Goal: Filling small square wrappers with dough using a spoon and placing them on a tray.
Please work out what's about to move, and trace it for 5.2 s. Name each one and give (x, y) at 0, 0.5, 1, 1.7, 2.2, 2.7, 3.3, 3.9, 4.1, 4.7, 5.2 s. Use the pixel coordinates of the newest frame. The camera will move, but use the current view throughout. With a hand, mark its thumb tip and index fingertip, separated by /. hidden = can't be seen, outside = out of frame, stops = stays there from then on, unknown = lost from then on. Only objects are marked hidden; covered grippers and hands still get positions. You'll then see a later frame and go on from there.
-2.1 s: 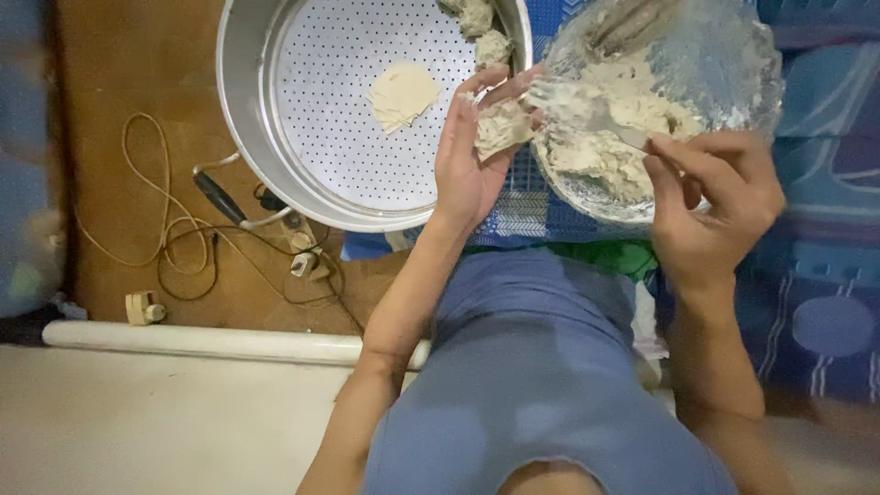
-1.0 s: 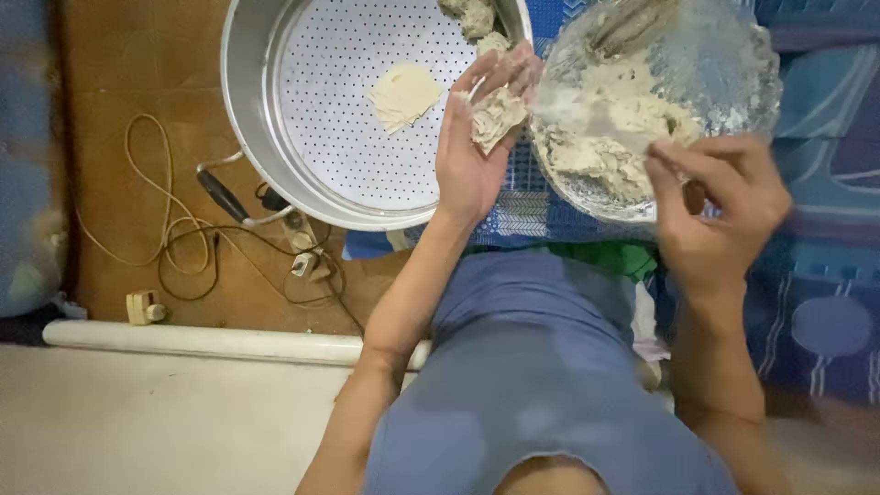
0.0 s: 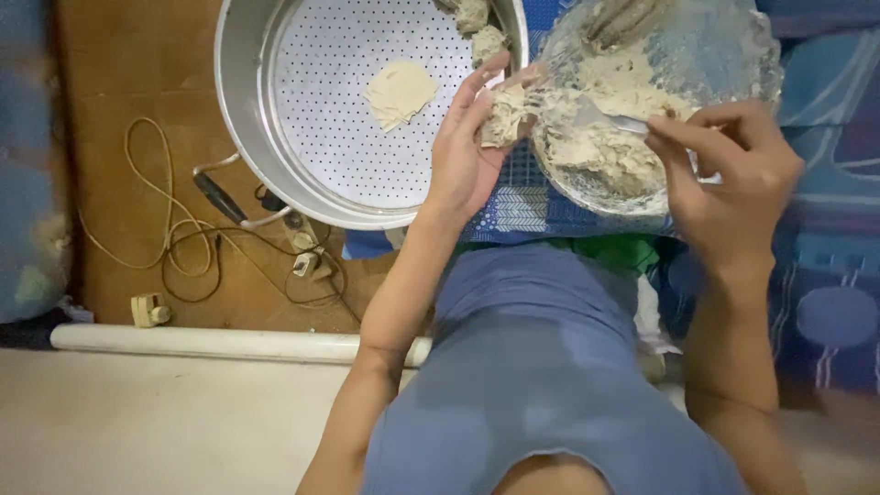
metal fork: (602, 117) (646, 132) (603, 134) (576, 124) (563, 132) (600, 109) (568, 132) (562, 134) (574, 124) (559, 141) (548, 150)
square wrapper filled with dough: (503, 115) (482, 117) (486, 119) (494, 122) (503, 119) (491, 107) (486, 108) (486, 109) (486, 110) (479, 110) (479, 114)
left hand: (494, 93)/(504, 61) (470, 101)/(493, 74) (474, 97)/(496, 69) (469, 97)/(494, 61) (508, 120)/(506, 67) (487, 104)/(489, 68) (483, 108)/(477, 56) (482, 110)/(480, 59) (486, 108)/(476, 60) (475, 108)/(472, 57) (472, 110)/(468, 56)
right hand: (646, 127)/(653, 119) (664, 126)/(686, 124) (631, 116)/(646, 137) (625, 144)/(604, 129) (601, 141)/(594, 132) (655, 132)/(643, 124) (619, 143)/(608, 139) (619, 170)/(590, 145) (623, 157)/(607, 143) (627, 169)/(592, 150) (613, 176)/(575, 160)

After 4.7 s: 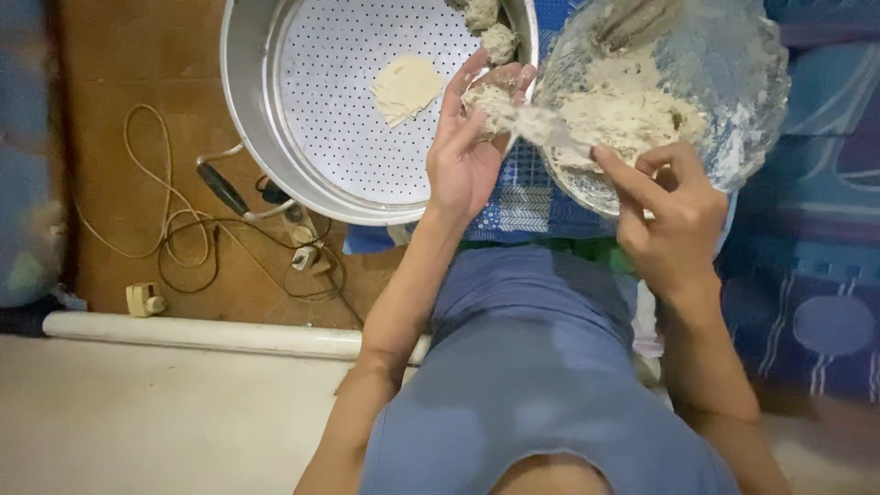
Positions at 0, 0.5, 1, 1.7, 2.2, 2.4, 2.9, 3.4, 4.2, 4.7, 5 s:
metal fork: (567, 142) (555, 151) (551, 154) (575, 139) (573, 138) (572, 141) (568, 140) (558, 142) (557, 130) (565, 141) (562, 136)
square wrapper filled with dough: (488, 109) (488, 113) (485, 118) (490, 112) (490, 113) (491, 115) (493, 116) (499, 113) (503, 115) (506, 113) (509, 126)
left hand: (484, 106)/(483, 54) (482, 108)/(479, 54) (479, 117)/(481, 59) (480, 107)/(483, 50) (481, 107)/(485, 50) (481, 108)/(486, 54) (485, 110)/(480, 55) (486, 108)/(473, 47) (491, 108)/(494, 49) (495, 110)/(497, 52) (494, 114)/(527, 71)
right hand: (634, 172)/(600, 152) (619, 178)/(583, 162) (615, 181)/(575, 166) (632, 165)/(611, 153) (627, 164)/(608, 149) (629, 166)/(604, 152) (631, 169)/(599, 150) (613, 166)/(583, 152) (607, 156)/(580, 139) (619, 162)/(598, 145) (632, 161)/(592, 144)

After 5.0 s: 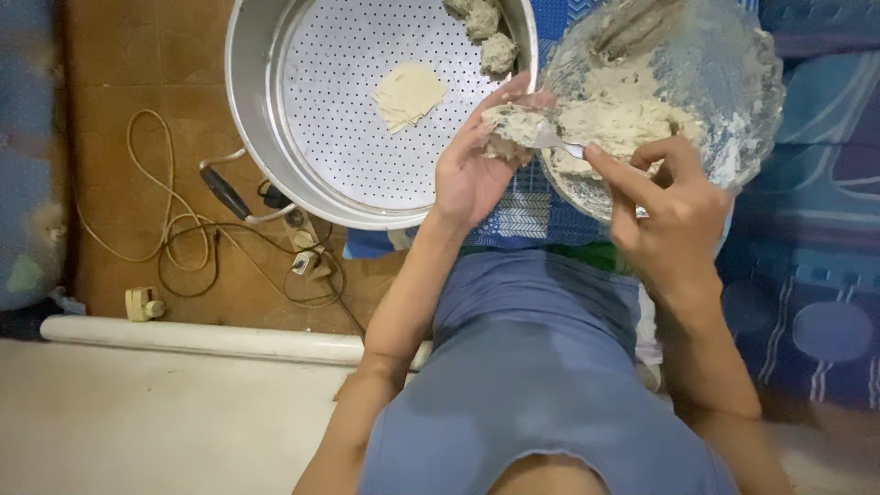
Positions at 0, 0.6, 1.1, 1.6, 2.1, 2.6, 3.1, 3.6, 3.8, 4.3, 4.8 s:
metal fork: (561, 143) (568, 143) (571, 142) (576, 138) (575, 127) (574, 133) (564, 135) (559, 132) (541, 134) (575, 125) (553, 130)
square wrapper filled with dough: (509, 133) (516, 144) (515, 142) (512, 138) (502, 126) (497, 123) (495, 122) (487, 118) (488, 119) (486, 117) (482, 116)
left hand: (494, 121)/(526, 79) (501, 132)/(542, 101) (496, 116)/(537, 102) (490, 109)/(536, 103) (476, 99)/(512, 94) (473, 96)/(512, 90) (472, 100)/(515, 91) (468, 98)/(504, 79) (471, 99)/(503, 82) (476, 97)/(497, 90) (453, 94)/(483, 85)
right hand: (630, 169)/(590, 152) (627, 166)/(596, 149) (639, 161)/(600, 147) (632, 163)/(602, 143) (630, 160)/(607, 139) (621, 157)/(603, 142) (616, 160)/(593, 143) (603, 162)/(584, 141) (595, 173)/(563, 149) (618, 152)/(607, 139) (596, 162)/(581, 142)

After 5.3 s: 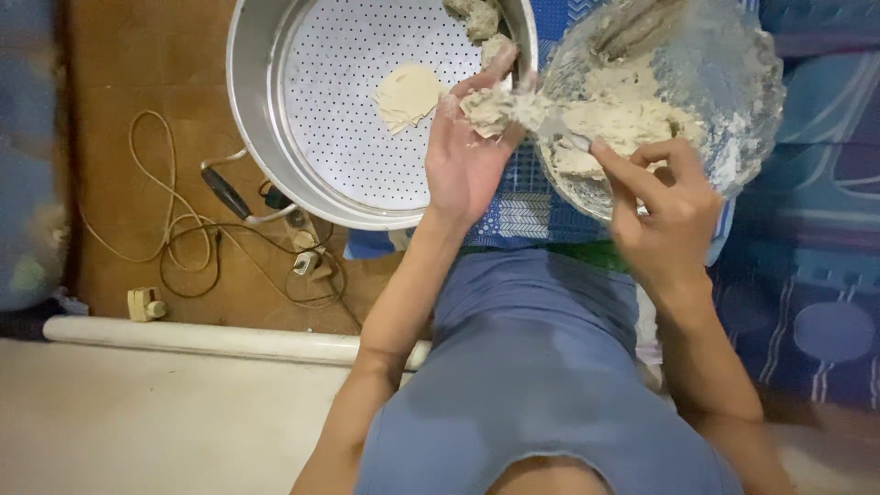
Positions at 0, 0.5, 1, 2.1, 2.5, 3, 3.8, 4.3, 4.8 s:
metal fork: (567, 133) (556, 151) (573, 143) (713, 152) (678, 138) (752, 174) (740, 161) (661, 184) (694, 152)
square wrapper filled with dough: (485, 111) (489, 100) (494, 106) (493, 129) stops
left hand: (454, 101)/(491, 79) (443, 88)/(481, 43) (469, 96)/(476, 63) (488, 125)/(493, 92) (493, 124)/(497, 92) (491, 125)/(496, 92) (493, 124)/(497, 94) (499, 125)/(501, 92) (490, 119)/(501, 87)
right hand: (612, 158)/(594, 147) (607, 175)/(582, 158) (626, 162)/(604, 150) (733, 149)/(743, 148) (699, 133)/(708, 126) (793, 174)/(807, 175) (782, 170)/(778, 163) (726, 218)/(705, 231) (741, 169)/(736, 164)

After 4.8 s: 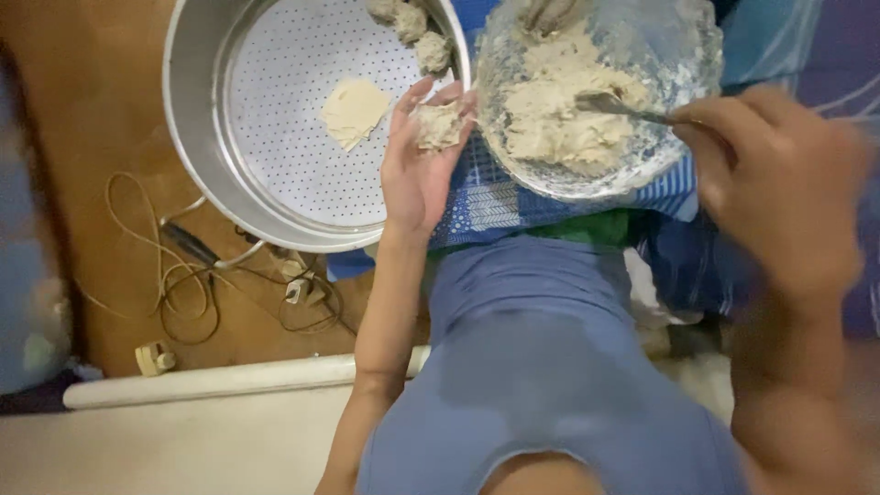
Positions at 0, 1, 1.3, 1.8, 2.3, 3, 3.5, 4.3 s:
metal fork: (637, 113) (508, 124) (518, 120) (525, 88) (504, 121) (534, 111) (518, 125) (492, 134)
square wrapper filled with dough: (436, 125) (444, 112) (432, 107) (433, 104) (427, 108) (423, 105) (427, 107) (434, 106)
left hand: (425, 118)/(432, 84) (447, 106)/(441, 63) (429, 99)/(428, 58) (425, 98)/(424, 58) (417, 105)/(424, 50) (426, 103)/(412, 57) (423, 105)/(415, 51) (416, 106)/(411, 50)
right hand: (685, 121)/(679, 117) (561, 132)/(539, 126) (568, 133)/(553, 116) (572, 126)/(558, 112) (550, 144)/(533, 128) (580, 133)/(567, 121) (559, 144)/(546, 134) (547, 146)/(521, 143)

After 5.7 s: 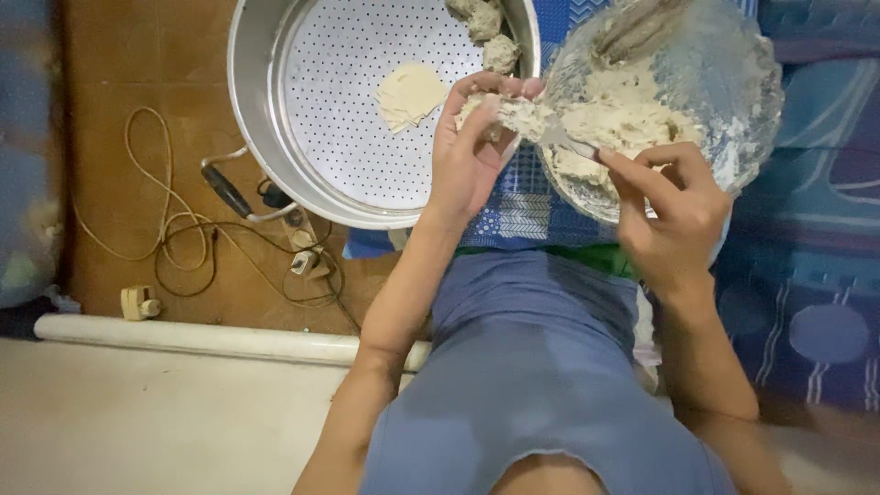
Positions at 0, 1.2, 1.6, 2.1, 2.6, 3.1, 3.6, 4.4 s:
metal fork: (569, 142) (574, 135) (616, 115) (542, 133) (561, 136) (557, 126) (564, 123) (543, 141)
square wrapper filled with dough: (480, 117) (496, 103) (486, 98) (493, 103) (497, 103) (502, 100) (488, 107) (497, 109)
left hand: (499, 104)/(498, 81) (484, 106)/(485, 47) (469, 95)/(468, 44) (474, 100)/(485, 47) (480, 97)/(491, 51) (490, 101)/(495, 53) (480, 101)/(488, 78) (477, 104)/(493, 62)
right hand: (618, 160)/(605, 156) (619, 161)/(601, 146) (656, 142)/(645, 131) (583, 155)/(565, 144) (603, 157)/(590, 146) (591, 151)/(581, 136) (605, 153)/(590, 136) (590, 165)/(570, 153)

